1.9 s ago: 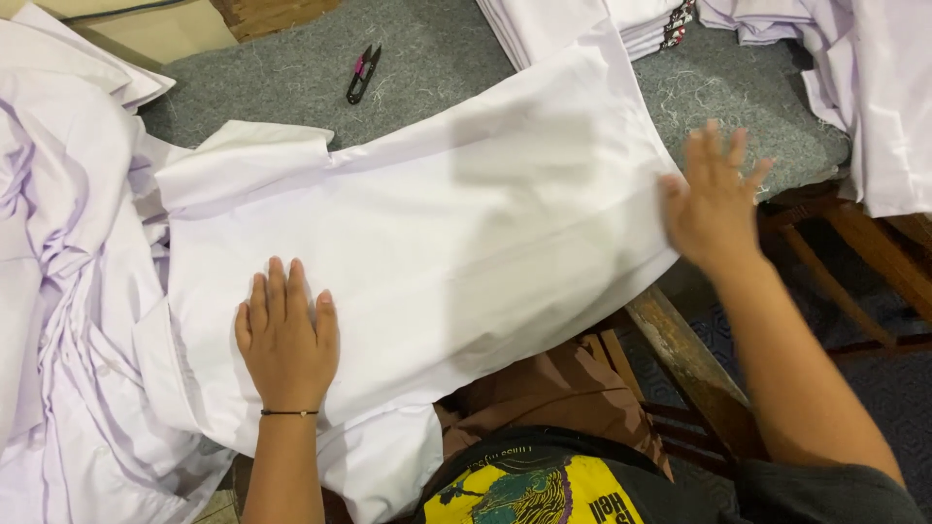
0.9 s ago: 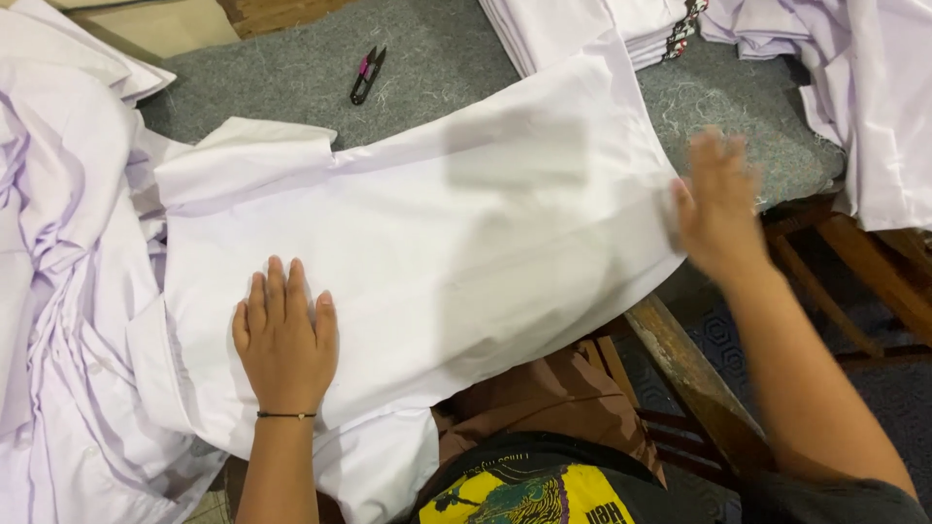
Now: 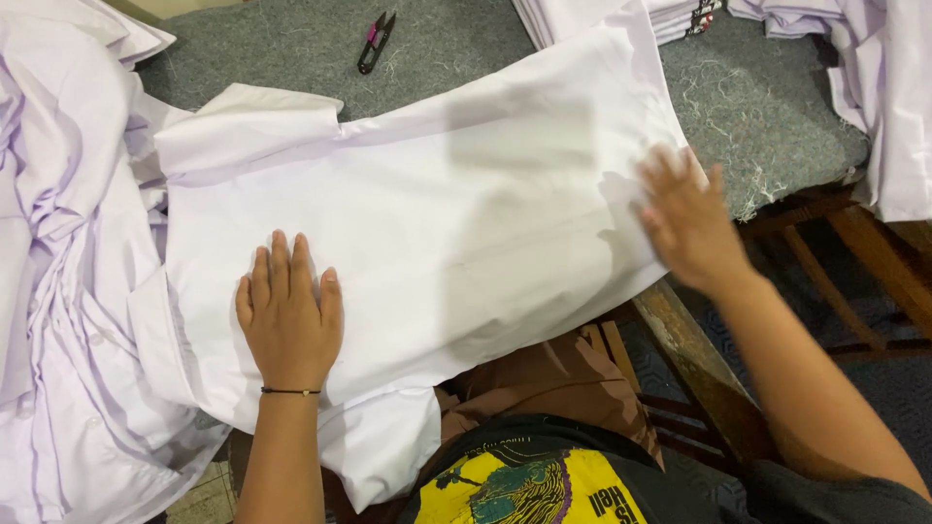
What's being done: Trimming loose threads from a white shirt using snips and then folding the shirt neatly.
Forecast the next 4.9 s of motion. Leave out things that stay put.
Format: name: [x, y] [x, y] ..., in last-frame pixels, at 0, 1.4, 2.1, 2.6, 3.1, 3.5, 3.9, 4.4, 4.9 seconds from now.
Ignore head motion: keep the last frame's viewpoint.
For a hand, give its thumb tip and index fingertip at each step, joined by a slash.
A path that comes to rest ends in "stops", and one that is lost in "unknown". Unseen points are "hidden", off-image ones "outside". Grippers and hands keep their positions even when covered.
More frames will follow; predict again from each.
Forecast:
white short-sleeved shirt: [419, 233] [419, 233] [419, 233] [419, 233] [419, 233] [441, 239] [450, 235] [464, 207] [464, 207]
left hand: [329, 275]/[301, 244] [327, 273]/[299, 242] [324, 275]/[297, 238] [327, 275]/[298, 241] [289, 271]/[233, 233] [225, 233]/[145, 197] [274, 187]/[266, 155] [283, 179]/[254, 129] [281, 175]/[244, 122]
right hand: [642, 208]/[634, 163] [522, 237]/[510, 189] [641, 148]/[675, 110] [501, 202]/[497, 151] [642, 129]/[670, 91] [635, 96]/[666, 58] [572, 85]/[571, 72] [294, 151]/[279, 141] [282, 161]/[271, 149]

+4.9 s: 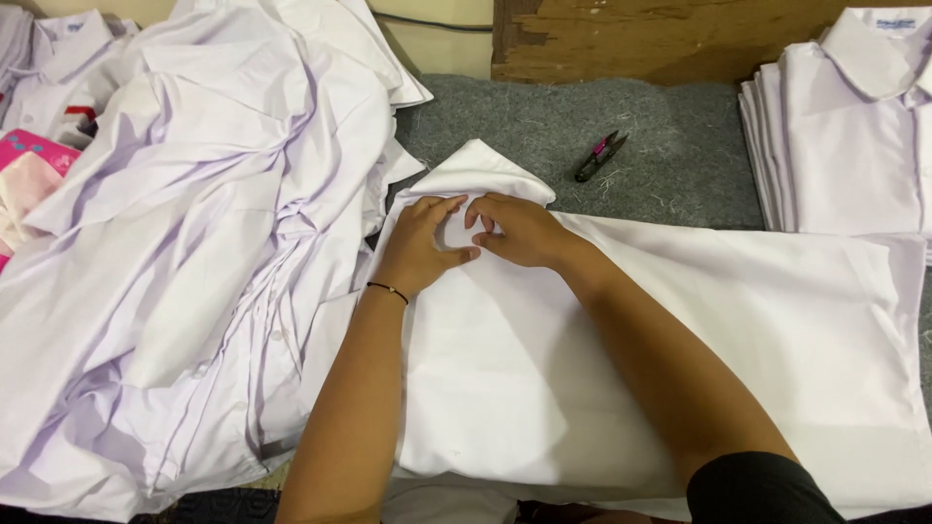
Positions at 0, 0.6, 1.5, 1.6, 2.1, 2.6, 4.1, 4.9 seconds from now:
white short-sleeved shirt: [633, 349] [633, 349] [633, 349] [633, 349] [620, 359] [607, 347] [583, 315] [586, 323]
left hand: [476, 255]/[465, 197] [474, 255]/[464, 199] [466, 240]/[463, 202] [455, 223]/[455, 196] [420, 210]/[409, 175] [399, 183]/[386, 198] [377, 442]/[349, 423] [336, 429]/[337, 421]
right hand: [480, 240]/[475, 227] [512, 195]/[505, 192] [646, 109]/[640, 118] [685, 142]/[663, 124] [800, 245]/[792, 220] [872, 227]/[860, 246] [925, 467]/[916, 474] [901, 520]/[888, 489]

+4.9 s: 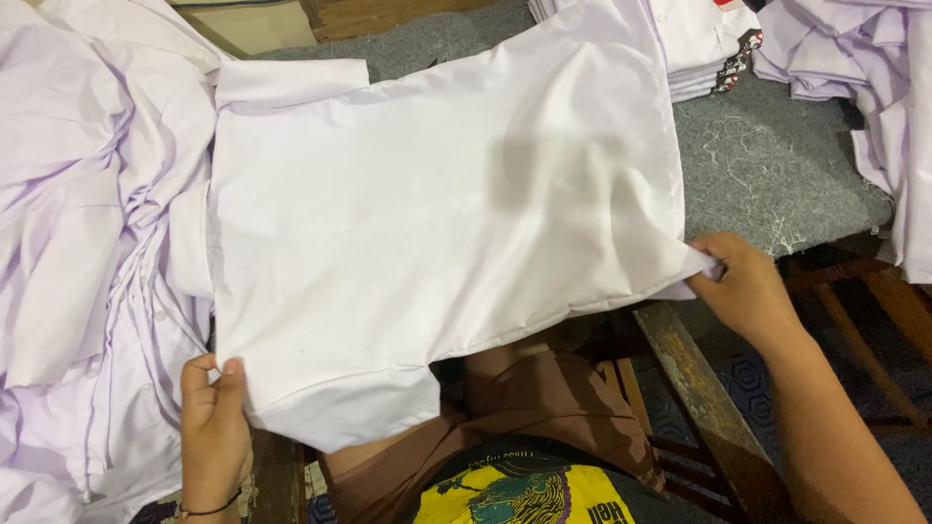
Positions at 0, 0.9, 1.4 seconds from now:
left hand: [231, 363]/[234, 360] [208, 359]/[214, 354] [247, 359]/[245, 345]
right hand: [691, 275]/[680, 258] [805, 235]/[782, 238] [732, 204]/[701, 228]

